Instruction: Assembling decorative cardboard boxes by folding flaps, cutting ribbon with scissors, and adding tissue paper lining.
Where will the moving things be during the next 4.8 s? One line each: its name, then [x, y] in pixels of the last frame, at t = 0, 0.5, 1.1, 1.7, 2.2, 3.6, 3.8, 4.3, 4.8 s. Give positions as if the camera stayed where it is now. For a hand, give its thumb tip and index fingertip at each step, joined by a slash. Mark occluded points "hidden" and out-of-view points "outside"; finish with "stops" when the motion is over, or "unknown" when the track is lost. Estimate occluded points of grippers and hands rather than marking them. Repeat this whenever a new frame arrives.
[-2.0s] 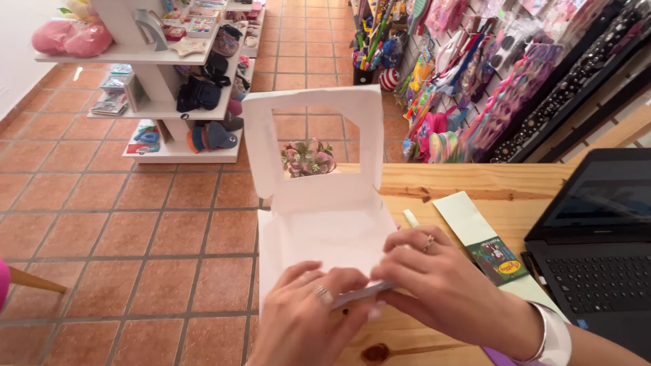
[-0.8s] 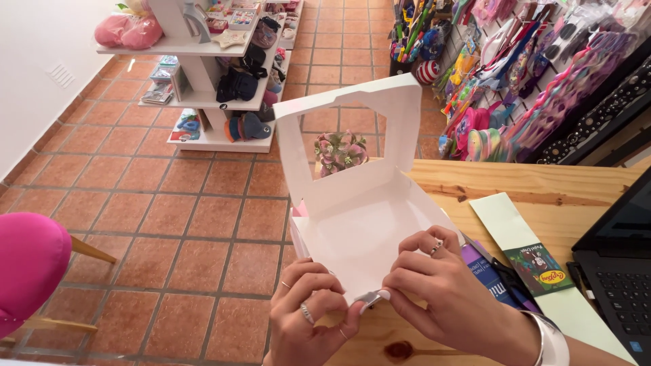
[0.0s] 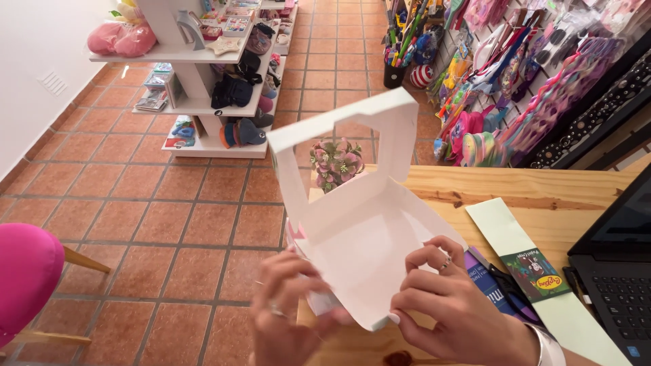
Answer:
pale mint cardboard box with window lid: [361, 213] [355, 217] [353, 208] [359, 206] [377, 205] [384, 196] [400, 196] [403, 199] [399, 202]
left hand: [351, 315]/[327, 283] [309, 263]/[283, 254] [334, 267]/[355, 270] [336, 280]/[344, 283] [360, 275]/[367, 266] [357, 268]/[330, 257] [360, 266]/[348, 258] [352, 266]/[349, 255] [348, 271]/[350, 254]
right hand: [391, 307]/[400, 313] [439, 290]/[436, 290] [399, 289]/[382, 290] [403, 266]/[406, 271] [376, 270]/[386, 277] [382, 262]/[380, 266] [383, 262]/[387, 267] [381, 258]/[390, 260] [374, 267]/[384, 268]

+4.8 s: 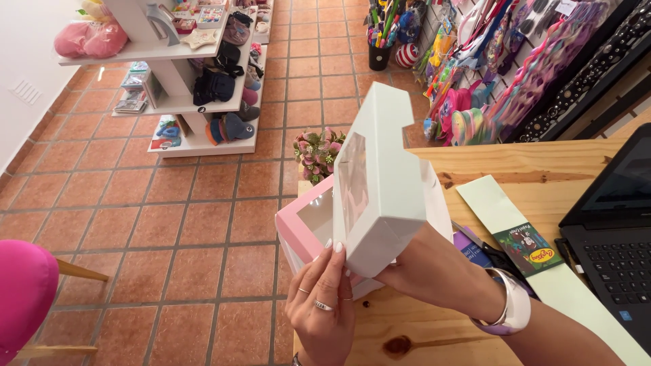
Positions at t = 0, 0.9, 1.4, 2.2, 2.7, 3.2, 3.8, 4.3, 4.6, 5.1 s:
pale mint cardboard box with window lid: [387, 193] [363, 200] [400, 224] [379, 233] [415, 250] [454, 276] [547, 252] [525, 262] [456, 265] [450, 285]
left hand: [339, 269]/[339, 251] [344, 256]/[282, 231] [312, 234]/[341, 209] [312, 251]/[301, 205] [333, 319]/[338, 242] [376, 320]/[378, 255] [436, 316]/[439, 281] [446, 331]/[429, 280] [413, 348]/[358, 246] [378, 331]/[381, 271]
right hand: [366, 261]/[375, 261] [379, 272]/[369, 237] [447, 192]/[423, 168] [434, 256]/[423, 209] [446, 275]/[431, 246] [467, 290]/[444, 264] [500, 265]/[453, 246] [553, 218]/[502, 176] [550, 271]/[560, 212] [507, 311]/[541, 225]

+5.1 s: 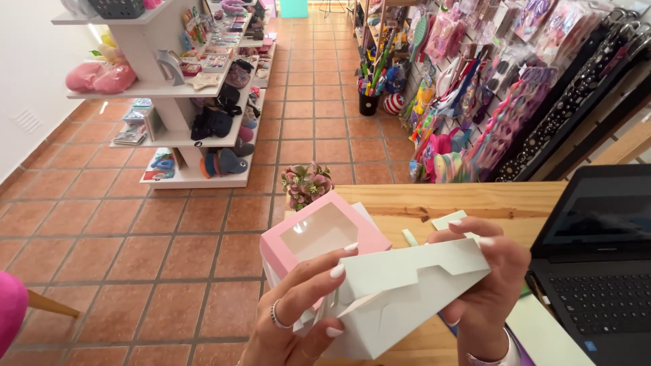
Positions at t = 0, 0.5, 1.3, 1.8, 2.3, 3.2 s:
pale mint cardboard box with window lid: [402, 290] [392, 290] [384, 284] [382, 285] [394, 286] [409, 281]
left hand: [336, 324]/[340, 271] [317, 299]/[330, 262] [308, 297]/[299, 262] [312, 295]/[302, 245] [322, 302]/[306, 248] [365, 310]/[317, 238]
right hand: [453, 318]/[482, 244] [439, 304]/[426, 274] [430, 287]/[425, 277] [440, 283]/[438, 236] [461, 291]/[468, 235] [430, 324]/[448, 256]

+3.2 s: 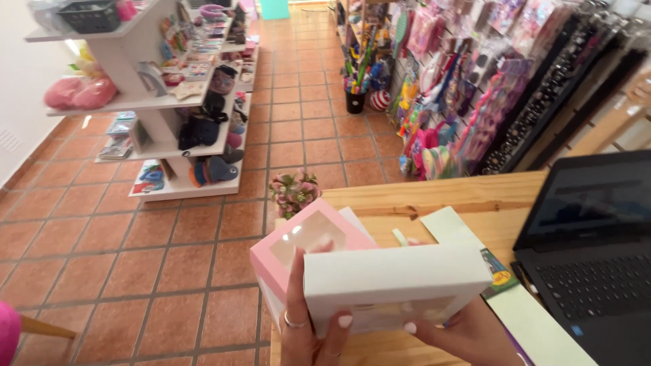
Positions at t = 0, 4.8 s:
pale mint cardboard box with window lid: [392, 285] [480, 278]
left hand: [347, 320]/[297, 252] [433, 300]/[416, 268]
right hand: [416, 324]/[431, 255] [562, 286]/[553, 224]

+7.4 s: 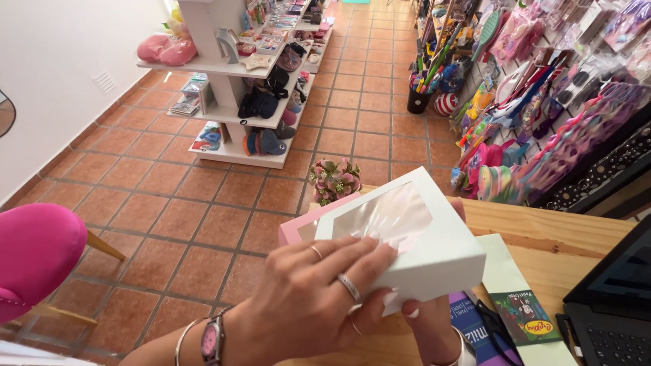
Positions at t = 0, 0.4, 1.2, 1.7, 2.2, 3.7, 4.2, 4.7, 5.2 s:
pale mint cardboard box with window lid: [407, 239] [363, 224] [338, 200] [345, 206] [357, 214] [360, 200] [352, 201] [349, 203] [357, 208]
left hand: [390, 292]/[391, 251] [343, 192]/[345, 161] [263, 160]/[319, 94] [323, 193]/[327, 181] [333, 189]/[328, 181] [329, 211]/[339, 186] [311, 205]/[319, 173] [309, 204]/[315, 182] [306, 199]/[317, 174]

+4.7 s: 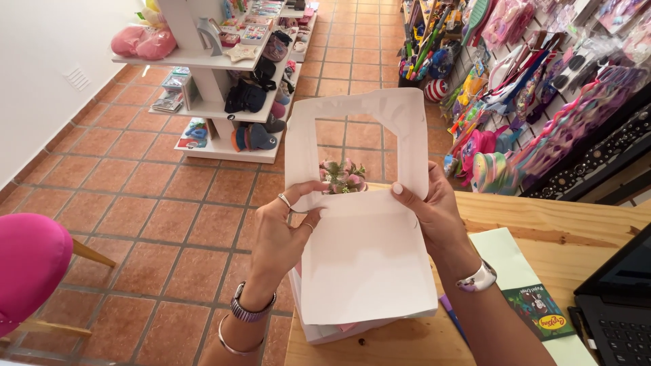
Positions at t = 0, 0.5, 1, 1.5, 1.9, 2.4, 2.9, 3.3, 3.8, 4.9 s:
pale mint cardboard box with window lid: [361, 208] [372, 216] [394, 274] [412, 315] [414, 325] [413, 326] [387, 273] [353, 218] [358, 208] [390, 227]
left hand: [319, 212]/[325, 189] [318, 209]/[330, 182] [359, 266]/[359, 264] [379, 323]/[366, 320] [379, 334]/[353, 351] [374, 355]/[364, 274] [345, 279]/[334, 253] [323, 218]/[281, 175] [292, 244]/[268, 207] [360, 363]/[293, 272]
right hand: [396, 186]/[412, 169] [383, 199]/[385, 190] [402, 255]/[412, 250] [429, 310]/[437, 291] [460, 348]/[541, 307] [408, 340]/[400, 330] [404, 303]/[403, 263] [387, 330]/[389, 294] [369, 306]/[371, 294] [424, 338]/[422, 332]

